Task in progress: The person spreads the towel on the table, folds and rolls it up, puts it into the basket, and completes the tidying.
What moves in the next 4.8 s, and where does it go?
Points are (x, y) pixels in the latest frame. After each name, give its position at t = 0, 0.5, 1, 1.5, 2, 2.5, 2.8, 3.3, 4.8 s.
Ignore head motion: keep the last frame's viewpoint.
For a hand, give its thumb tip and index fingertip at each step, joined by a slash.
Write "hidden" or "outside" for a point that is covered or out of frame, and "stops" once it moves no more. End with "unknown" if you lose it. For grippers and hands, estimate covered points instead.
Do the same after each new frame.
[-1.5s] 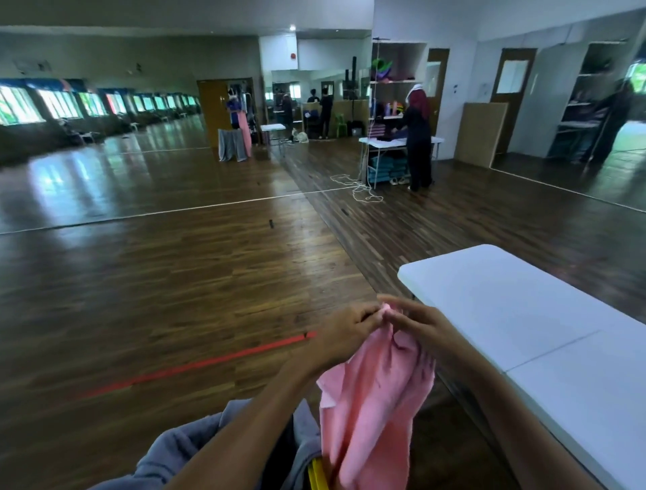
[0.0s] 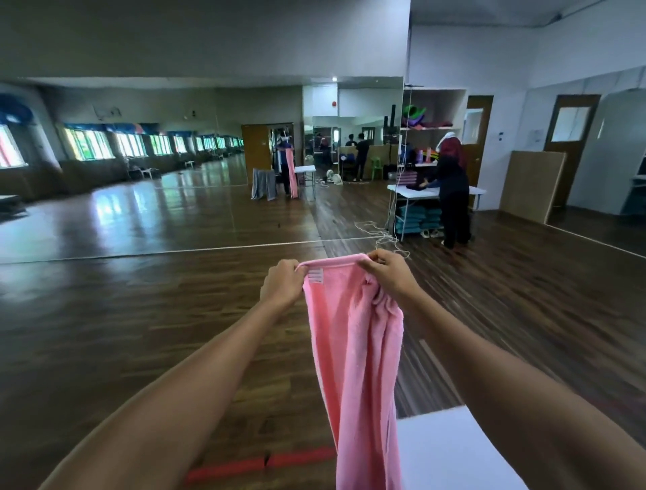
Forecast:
pink towel: (360, 389) (384, 325) (417, 370) (488, 428) (514, 482) (514, 481) (509, 478) outside hidden
left hand: (303, 267)/(299, 284) (352, 260)/(347, 270) (360, 308)/(361, 318) (449, 487)/(436, 474) outside outside outside outside unknown
right hand: (358, 261)/(361, 268) (399, 251)/(401, 252) (523, 321)/(517, 313) outside/(636, 470) outside outside outside/(573, 476) outside unknown

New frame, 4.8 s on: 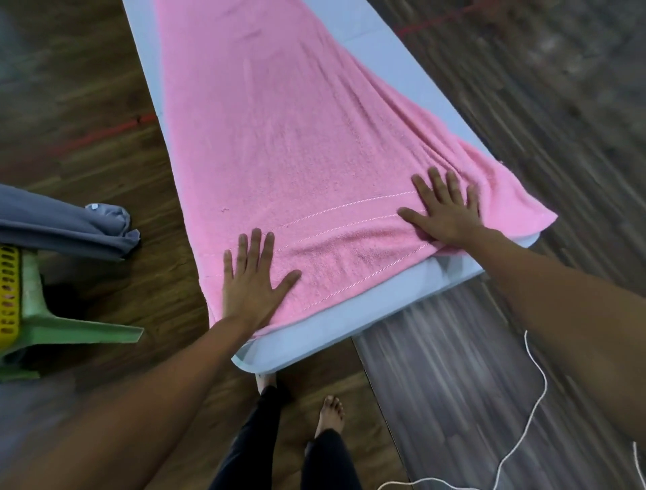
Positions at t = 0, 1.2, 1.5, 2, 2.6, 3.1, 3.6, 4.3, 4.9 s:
pink towel: (293, 141) (354, 97) (354, 97) (354, 97) (338, 63) (345, 59) (346, 75) (359, 54) (354, 51)
left hand: (296, 271)/(266, 233) outside (626, 100)/(621, 109) (543, 178)/(521, 182) (538, 192)/(524, 198) (534, 171)/(522, 191) (545, 200)/(527, 201) (562, 169)/(549, 176) (578, 156)/(562, 162)
right hand: (401, 211)/(414, 177) outside outside (577, 111)/(573, 116) (495, 139)/(477, 152) (521, 165)/(509, 178) (516, 158)/(504, 180) (503, 155)/(498, 161) (471, 127)/(465, 130)

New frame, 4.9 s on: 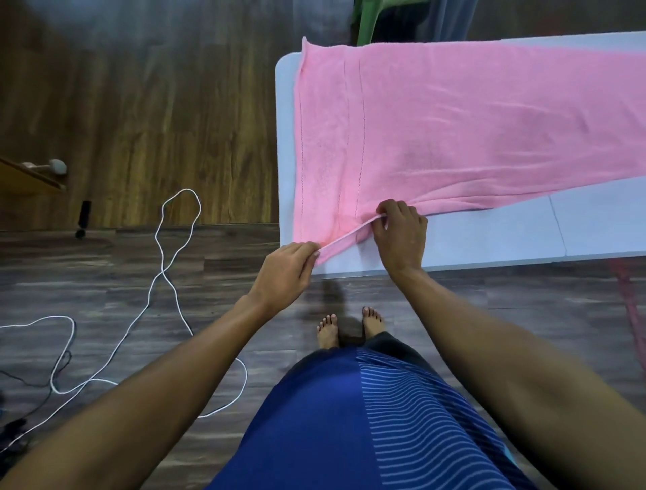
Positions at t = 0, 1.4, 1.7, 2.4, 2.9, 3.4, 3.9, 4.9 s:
pink towel: (474, 126) (532, 144) (527, 148) (561, 154) (570, 154) (565, 161) (606, 150) (613, 163)
left hand: (315, 254)/(317, 249) (465, 298)/(469, 275) (473, 288)/(474, 286) (549, 288)/(553, 283) (575, 298)/(569, 278) (624, 291)/(628, 287) outside/(637, 284) outside
right hand: (381, 219)/(380, 216) (492, 279)/(489, 275) (520, 277)/(515, 276) (584, 290)/(573, 279) outside/(642, 270) outside outside outside

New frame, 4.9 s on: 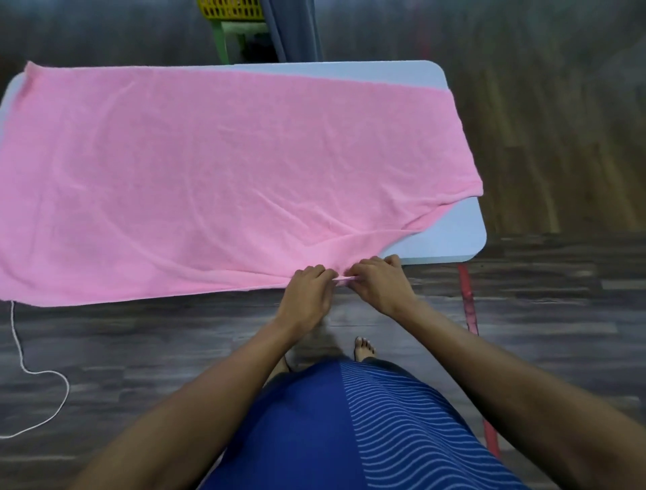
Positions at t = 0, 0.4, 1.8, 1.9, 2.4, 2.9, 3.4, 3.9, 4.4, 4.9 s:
pink towel: (232, 177) (243, 183) (306, 174) (308, 175) (310, 175) (261, 168) stops
left hand: (331, 281)/(333, 282) (331, 288)/(331, 283) (438, 254)/(432, 263) (437, 250)/(430, 258) (424, 279)/(414, 283) (288, 251)/(292, 254) outside outside outside outside
right hand: (348, 279)/(347, 275) (402, 257)/(404, 259) (501, 229)/(493, 229) (514, 227)/(504, 226) (521, 269)/(508, 255) (357, 226)/(344, 225) (44, 273)/(32, 284) outside outside outside

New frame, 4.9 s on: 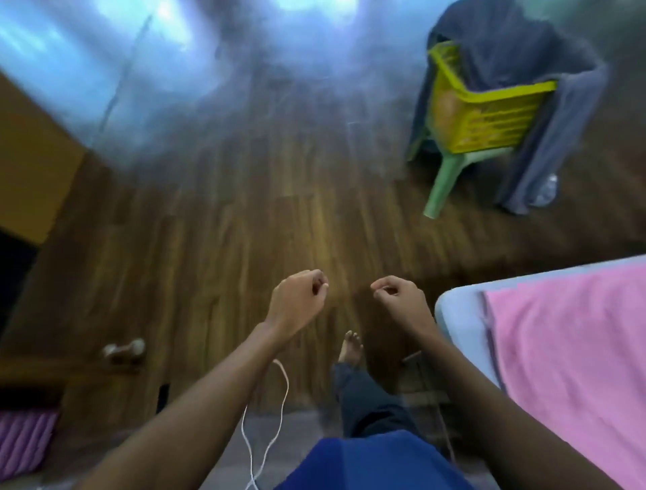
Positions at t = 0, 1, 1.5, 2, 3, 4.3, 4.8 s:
pink towel: (580, 359) (580, 359) outside outside outside outside outside
left hand: (324, 284)/(327, 290) (542, 222)/(537, 230) (539, 270)/(544, 287) (533, 253)/(530, 265) outside outside outside
right hand: (378, 291)/(370, 290) (507, 275)/(512, 276) (513, 280)/(527, 294) (500, 265)/(503, 270) (580, 252)/(580, 260) outside outside

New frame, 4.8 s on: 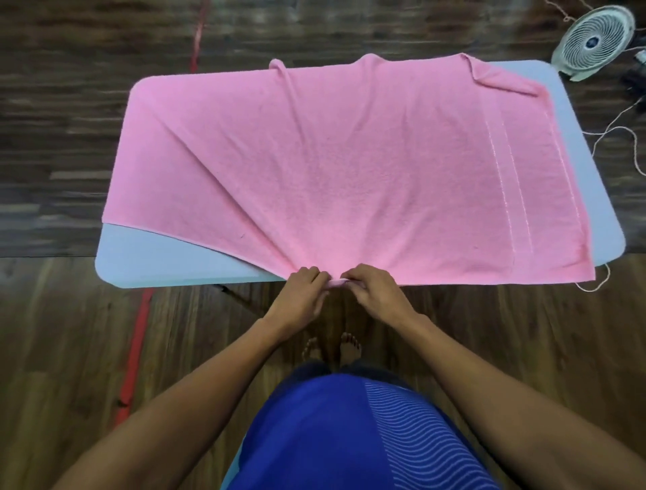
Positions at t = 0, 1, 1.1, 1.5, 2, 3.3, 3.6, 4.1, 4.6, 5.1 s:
pink towel: (338, 167) (251, 177) (251, 173) (254, 176) (252, 181) (286, 138) (295, 143) stops
left hand: (322, 292)/(324, 284) (212, 291)/(216, 272) (183, 278)/(187, 263) (130, 302)/(141, 289) (138, 301)/(141, 301) (209, 146)/(195, 129) (219, 144)/(215, 134) (389, 203)/(395, 207) outside outside
right hand: (348, 281)/(342, 277) (251, 284)/(248, 279) (253, 282)/(252, 279) (249, 296)/(253, 291) (257, 301)/(256, 300) (291, 142)/(307, 122) (315, 140)/(313, 138) (447, 237)/(441, 232) outside outside

